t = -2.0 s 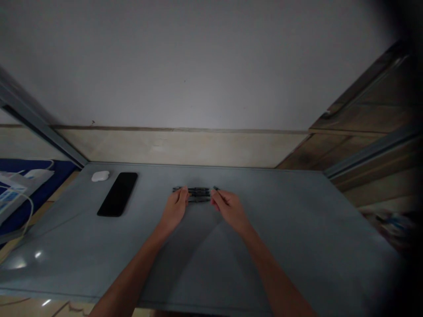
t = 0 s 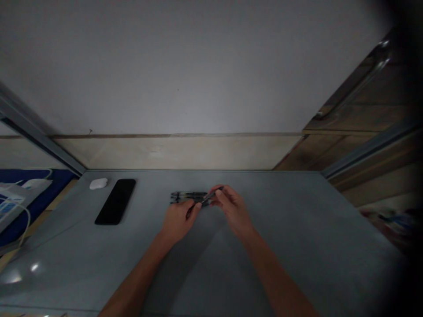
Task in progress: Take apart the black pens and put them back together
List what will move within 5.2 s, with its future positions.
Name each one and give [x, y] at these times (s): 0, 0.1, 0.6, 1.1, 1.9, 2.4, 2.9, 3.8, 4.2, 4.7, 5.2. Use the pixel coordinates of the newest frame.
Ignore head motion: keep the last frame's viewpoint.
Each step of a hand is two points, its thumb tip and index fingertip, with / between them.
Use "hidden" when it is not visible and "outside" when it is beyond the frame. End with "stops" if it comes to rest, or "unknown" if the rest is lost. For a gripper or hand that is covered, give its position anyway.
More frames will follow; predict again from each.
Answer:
left hand: [199, 204]/[194, 214] [200, 204]/[194, 215] [201, 206]/[201, 209] [201, 207]/[202, 208] [205, 212]/[203, 206] [203, 209]/[200, 211] [202, 208]/[201, 211] [206, 213]/[204, 210] [206, 211]/[204, 209] [202, 206]/[203, 215] [206, 211]/[208, 217]
right hand: [217, 190]/[213, 190] [216, 191]/[213, 190] [212, 192]/[209, 191] [208, 194]/[208, 191] [202, 199]/[205, 210] [203, 201]/[203, 212] [202, 201]/[204, 210] [204, 199]/[209, 216] [203, 200]/[206, 214] [203, 204]/[208, 213] [202, 203]/[209, 214]

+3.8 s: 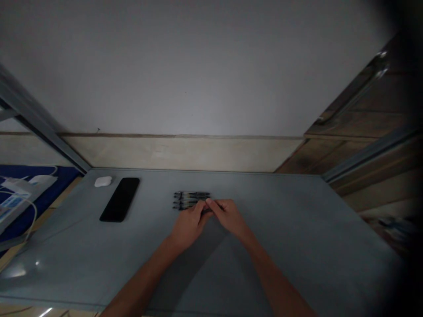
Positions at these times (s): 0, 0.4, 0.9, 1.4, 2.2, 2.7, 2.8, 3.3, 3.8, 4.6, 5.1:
black pen: [204, 210] [202, 211] [201, 209] [202, 213] [204, 210] [203, 210] [203, 210] [207, 208] [183, 187] [159, 187] [159, 187]
black pen grip section: hidden hidden hidden hidden hidden hidden hidden [215, 201] [186, 179] [162, 180] [162, 181]
left hand: [210, 212]/[208, 209] [209, 211]/[208, 209] [206, 206]/[207, 215] [210, 211]/[211, 217] [208, 208]/[209, 213] [208, 208]/[209, 212] [208, 208]/[210, 212] [209, 209]/[208, 216] [184, 190]/[183, 195] [160, 187]/[157, 191] [160, 188]/[156, 190]
right hand: [208, 199]/[212, 216] [207, 200]/[210, 213] [207, 203]/[211, 213] [206, 203]/[212, 214] [207, 202]/[213, 214] [207, 200]/[214, 212] [208, 200]/[214, 211] [218, 190]/[224, 204] [212, 194]/[211, 204] [204, 202]/[207, 211] [205, 203]/[204, 206]

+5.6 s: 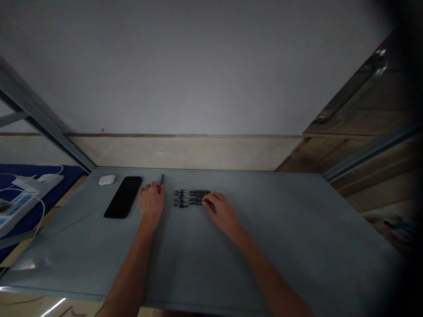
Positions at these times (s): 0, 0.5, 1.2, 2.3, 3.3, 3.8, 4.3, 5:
black pen: [161, 186] [170, 188] [169, 186] [162, 186] stops
black pen: [192, 204] [201, 204] [193, 207] [193, 207] [199, 206] [200, 204] [197, 206] [193, 207]
left hand: [161, 186]/[159, 187] [199, 202]/[199, 202] [170, 191]/[165, 191] [161, 188]/[159, 189] [200, 204]/[198, 203] [200, 203]/[198, 202] [200, 205]/[196, 205] [197, 204]/[197, 214]

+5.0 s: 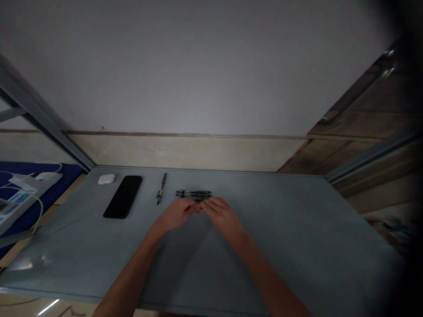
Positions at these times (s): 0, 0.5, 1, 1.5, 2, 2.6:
left hand: [199, 205]/[198, 215] [205, 205]/[202, 213] [206, 204]/[204, 212] [207, 209]/[205, 214] [205, 203]/[206, 211] [207, 204]/[205, 213]
right hand: [203, 209]/[199, 208] [207, 199]/[209, 205] [207, 198]/[212, 208] [209, 199]/[207, 201] [209, 200]/[206, 197] [210, 198]/[207, 195]

